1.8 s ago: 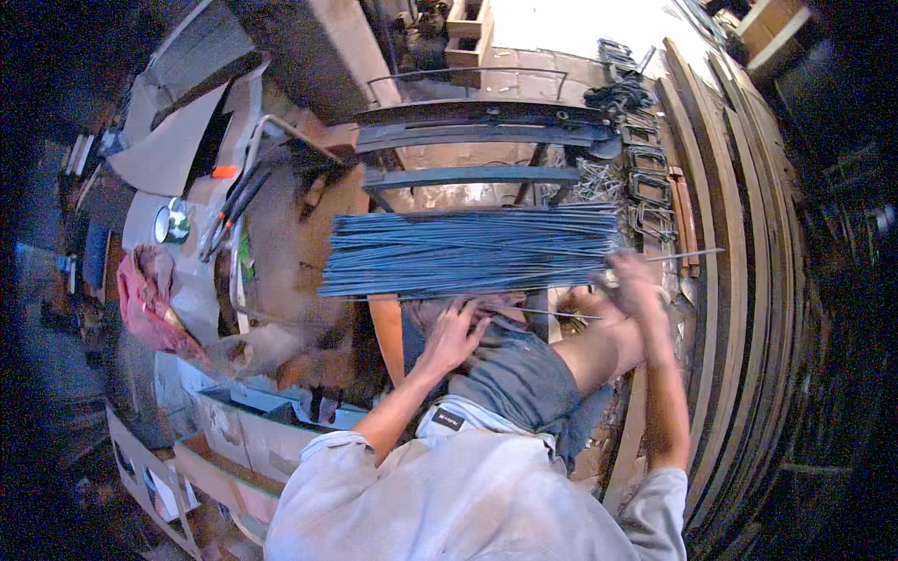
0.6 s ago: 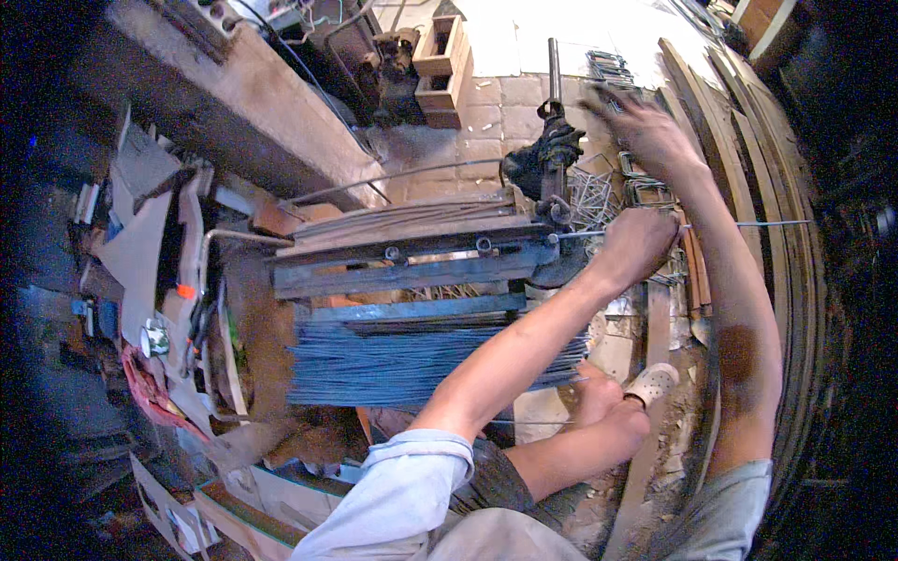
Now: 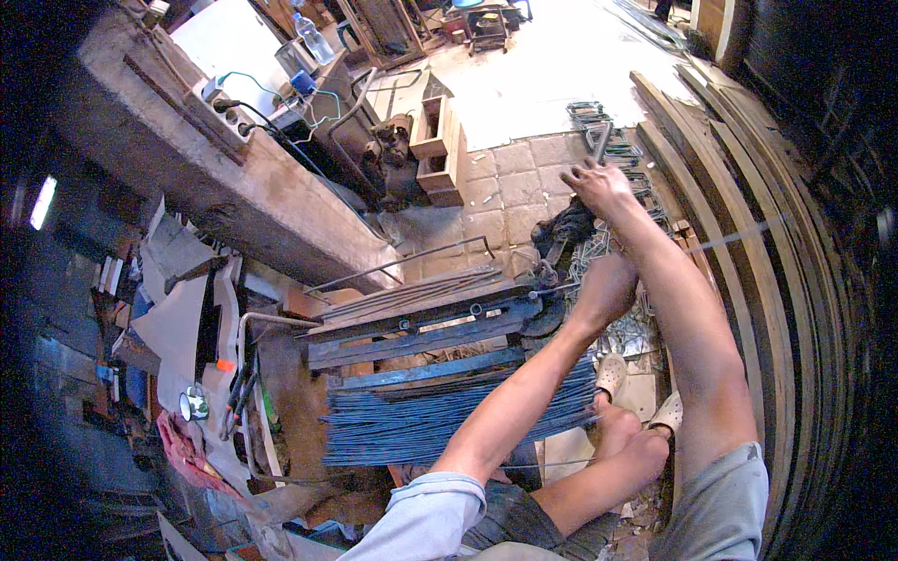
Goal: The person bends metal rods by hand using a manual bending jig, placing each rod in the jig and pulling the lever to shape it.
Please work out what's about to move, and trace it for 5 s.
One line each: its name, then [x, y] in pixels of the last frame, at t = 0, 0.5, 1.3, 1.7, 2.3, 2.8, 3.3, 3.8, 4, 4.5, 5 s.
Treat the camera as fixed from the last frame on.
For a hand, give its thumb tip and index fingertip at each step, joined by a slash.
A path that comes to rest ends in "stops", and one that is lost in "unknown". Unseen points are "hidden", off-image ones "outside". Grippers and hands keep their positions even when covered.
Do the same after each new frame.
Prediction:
thin steel rod: [676, 251] [677, 265] [608, 460] [524, 519] [626, 401] [633, 272] [598, 271] [593, 277] [595, 276] [590, 278] [615, 273]
cloth-wrapped bending lever: [579, 208] [589, 212] [663, 348] [633, 418] [431, 256] [431, 256] [431, 256] [431, 256] [431, 256] [431, 256] [575, 214]
left hand: [633, 279]/[628, 275] [628, 288]/[625, 286] [576, 480]/[575, 447] [502, 555]/[528, 540] [603, 558]/[611, 532] [462, 346]/[455, 323] [474, 330]/[465, 308] [481, 330]/[472, 316] [480, 332]/[471, 323] [478, 331]/[471, 327] [490, 344]/[467, 324]
right hand: [576, 192]/[565, 180] [589, 199]/[581, 191] [681, 317]/[681, 309] [656, 375]/[670, 347] [616, 407]/[620, 391] [632, 276]/[635, 266] [625, 270]/[626, 255] [618, 276]/[621, 258] [619, 276]/[622, 260] [622, 212]/[607, 191] [585, 200]/[576, 192]

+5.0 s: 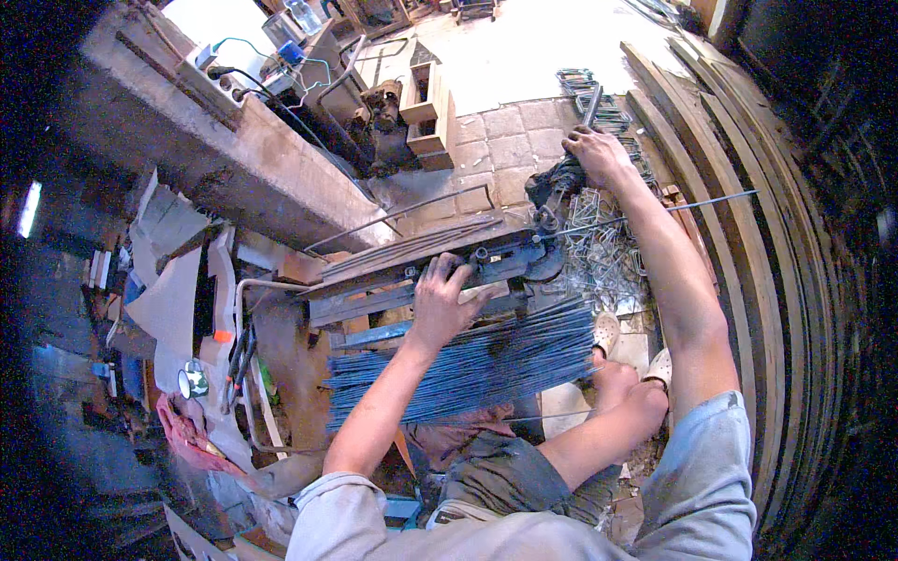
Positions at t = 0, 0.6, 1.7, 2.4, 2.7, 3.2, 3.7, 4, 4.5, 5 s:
thin steel rod: [612, 222] [582, 286] [580, 369] [504, 389] [469, 378] [513, 241] [502, 233] [502, 242] stops
cloth-wrapped bending lever: [575, 160] [655, 281] [457, 244] stops
left hand: [492, 292]/[469, 272] [486, 284]/[467, 266] [494, 273]/[465, 241] [465, 272]/[431, 230] [403, 271]/[393, 246] [413, 303]/[398, 271] [422, 295]/[416, 274] [419, 297]/[412, 281] [438, 330]/[417, 292] [438, 339]/[410, 278]
right hand: [579, 157]/[570, 149] [663, 251]/[658, 234] [579, 417]/[566, 412] [483, 448]/[491, 436] [519, 464]/[514, 443] [639, 252]/[613, 221] [594, 212]/[600, 207] [590, 216]/[602, 210] [600, 224]/[598, 205] [600, 226]/[597, 211]

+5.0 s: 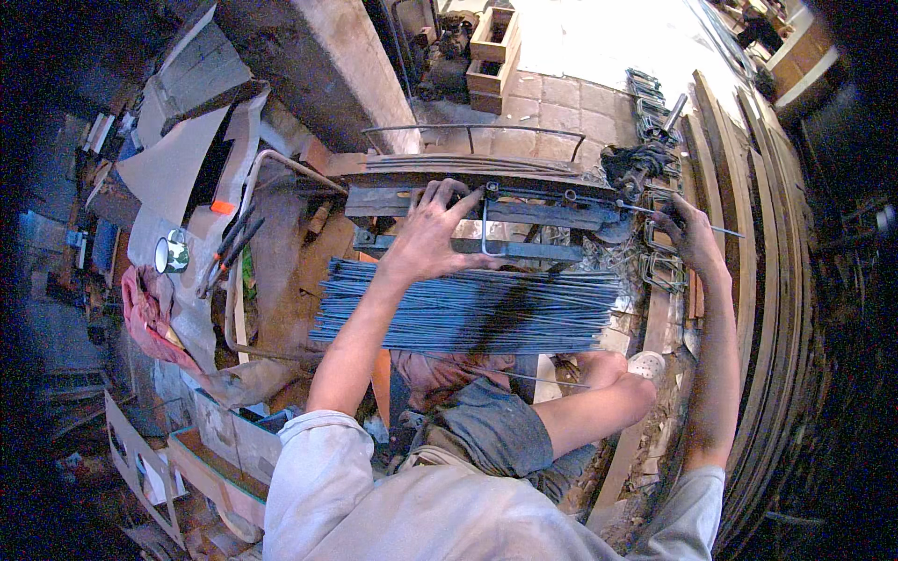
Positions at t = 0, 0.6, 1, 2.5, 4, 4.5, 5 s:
thin steel rod: [584, 199] [591, 199] [588, 202] [623, 208] [610, 156] [561, 227] [557, 221]
cloth-wrapped bending lever: [652, 153] [652, 153] [661, 158] [687, 302] [651, 154] stops
left hand: [489, 266]/[481, 193] [488, 263]/[484, 196] [485, 264]/[481, 195] [494, 243]/[481, 185] [483, 208]/[467, 183] [524, 274]/[504, 244] [555, 280]/[541, 257]
right hand: [664, 218]/[664, 203] [673, 194]/[672, 172] [665, 156]/[652, 138] [686, 298]/[700, 279] [627, 221]/[621, 224] [616, 231]/[622, 218] [631, 200]/[641, 180]

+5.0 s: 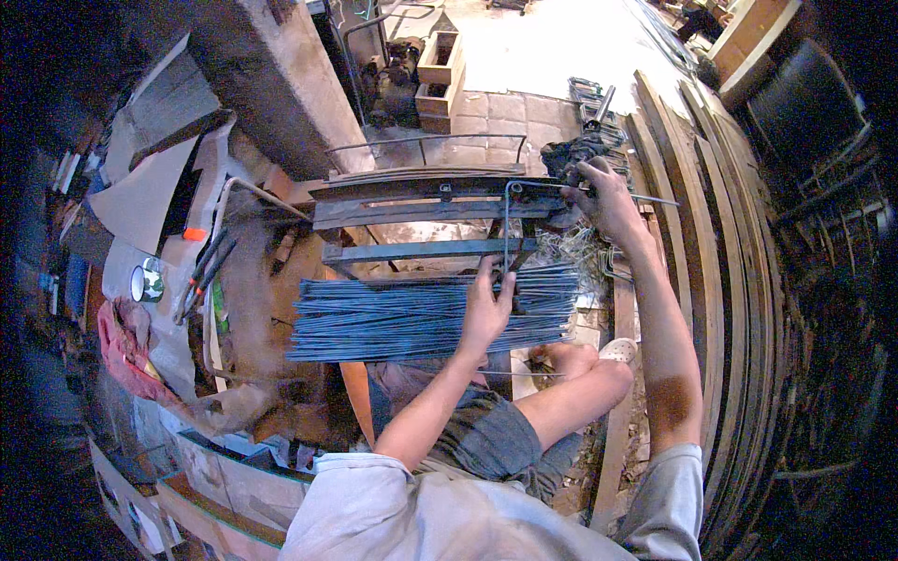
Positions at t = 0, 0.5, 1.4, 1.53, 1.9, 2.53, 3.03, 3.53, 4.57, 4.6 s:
thin steel rod: [507, 217] [515, 229] [509, 238] [506, 236] [506, 237] [504, 241] [503, 245] [499, 250] [508, 243] [506, 243]
left hand: [512, 272]/[496, 254] [527, 274]/[519, 245] [518, 281]/[509, 243] [517, 283]/[508, 246] [516, 282]/[507, 251] [510, 290]/[499, 264] [511, 327]/[551, 326] [501, 328]/[544, 329] [495, 305]/[509, 312] [494, 306]/[509, 313]
right hand: [573, 188]/[580, 170] [598, 201]/[595, 185] [589, 200]/[595, 193] [588, 200]/[593, 188] [601, 147]/[592, 127] [596, 146]/[588, 129] [596, 149]/[586, 128] [591, 152]/[584, 127] [585, 145]/[581, 133] [584, 145]/[580, 132]

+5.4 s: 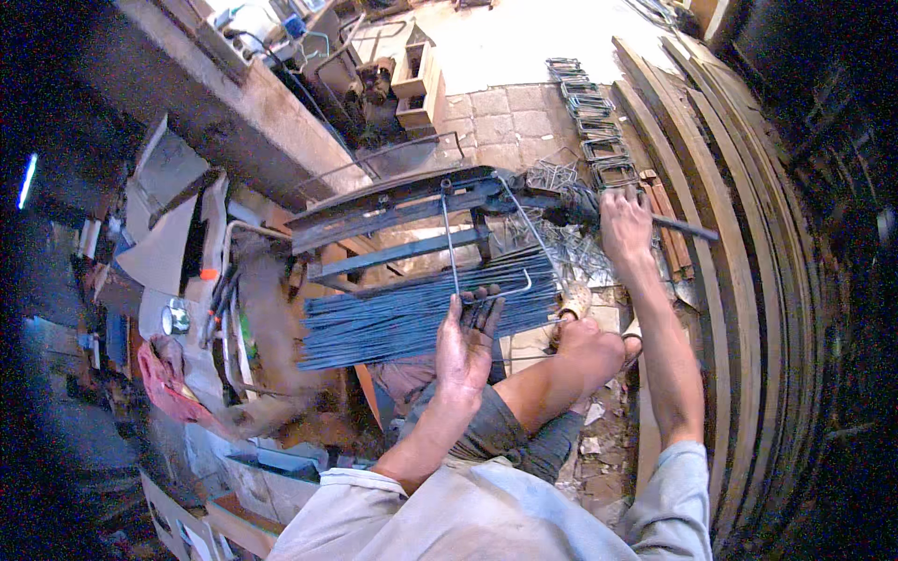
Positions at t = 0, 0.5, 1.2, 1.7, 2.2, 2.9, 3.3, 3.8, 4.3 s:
thin steel rod: [450, 241] [446, 240] [447, 238] [452, 239] [499, 196] [433, 263] [441, 222] [446, 215] [448, 223]
cloth-wrapped bending lever: [600, 209] [595, 222] [493, 119] stops
left hand: [451, 297]/[468, 297] [452, 294]/[468, 293] [451, 272]/[463, 284] [455, 264]/[465, 270] [458, 189]/[469, 187] [362, 249]/[363, 241] [381, 227]/[366, 205] [395, 216]/[386, 205] [414, 234]/[384, 208]
right hand: [609, 204]/[607, 193] [607, 227]/[609, 216] [510, 289]/[534, 273] [533, 283]/[556, 277] [549, 179]/[552, 190] [515, 213]/[522, 203] [510, 195]/[516, 182] [514, 174]/[517, 163] [513, 190]/[515, 176]

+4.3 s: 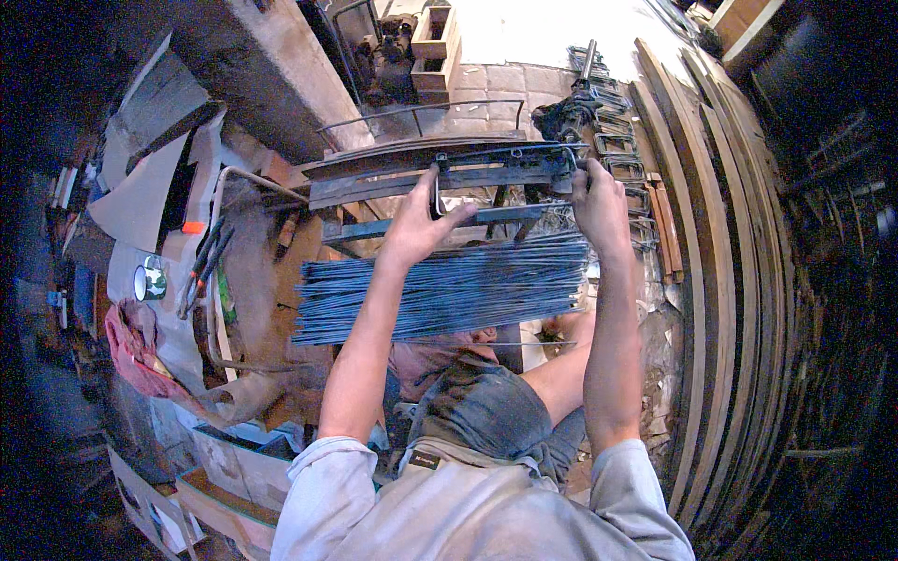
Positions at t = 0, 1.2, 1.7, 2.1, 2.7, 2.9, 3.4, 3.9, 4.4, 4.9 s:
thin steel rod: [508, 199] [506, 209] [502, 213] [494, 215] [496, 207] [503, 199] [506, 201] [508, 193] [506, 170] [493, 75]
cloth-wrapped bending lever: [581, 101] [581, 101] [594, 112] [594, 116] [639, 216] [641, 233] [653, 214] [655, 229] [615, 127] [615, 127]
left hand: [472, 205]/[432, 170] [481, 225]/[433, 174] [476, 233]/[425, 179] [466, 230]/[422, 182] [480, 224]/[426, 173] [483, 219]/[431, 165] [486, 215]/[434, 161] [484, 209]/[437, 163] [446, 154]/[444, 145] [382, 68]/[352, 49]
right hand: [581, 178]/[584, 164] [589, 124]/[596, 117] [597, 98]/[587, 91] [601, 114]/[592, 103] [660, 228]/[663, 207] [661, 253]/[668, 229] [665, 242]/[690, 213] [665, 257]/[689, 240] [579, 149]/[562, 159] [627, 60]/[596, 64]

